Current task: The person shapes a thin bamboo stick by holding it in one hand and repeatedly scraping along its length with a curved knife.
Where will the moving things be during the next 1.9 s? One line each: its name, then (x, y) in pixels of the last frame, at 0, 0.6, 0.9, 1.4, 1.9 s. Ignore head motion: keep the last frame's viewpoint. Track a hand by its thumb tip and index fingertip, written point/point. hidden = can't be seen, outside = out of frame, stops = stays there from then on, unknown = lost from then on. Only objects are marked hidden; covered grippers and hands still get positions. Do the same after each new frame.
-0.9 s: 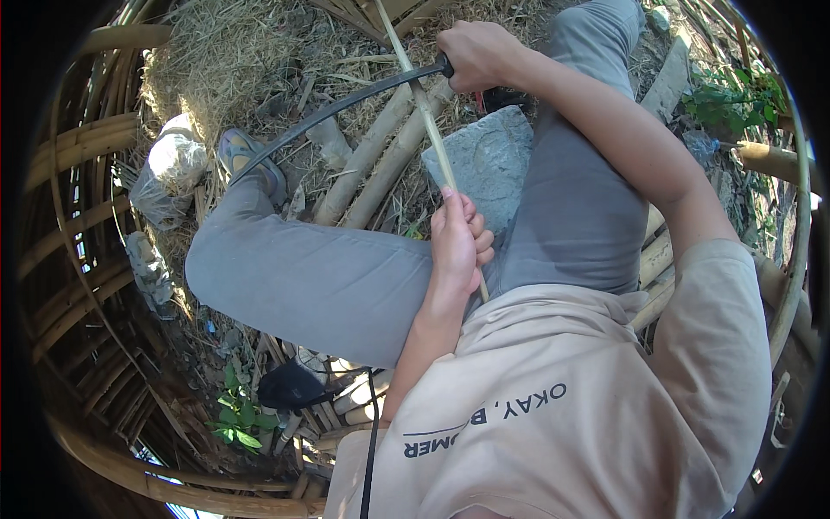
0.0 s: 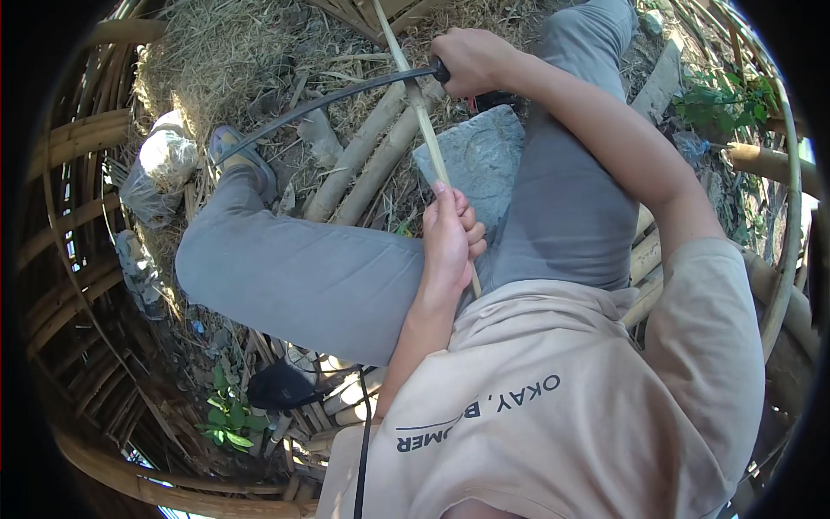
curved knife with black handle: (345, 92) (350, 98) (363, 61) (351, 89) (348, 96)
right hand: (454, 77)/(450, 62) (453, 70)/(450, 53) (473, 49)/(472, 36) (459, 61)/(456, 49) (454, 63)/(454, 50)

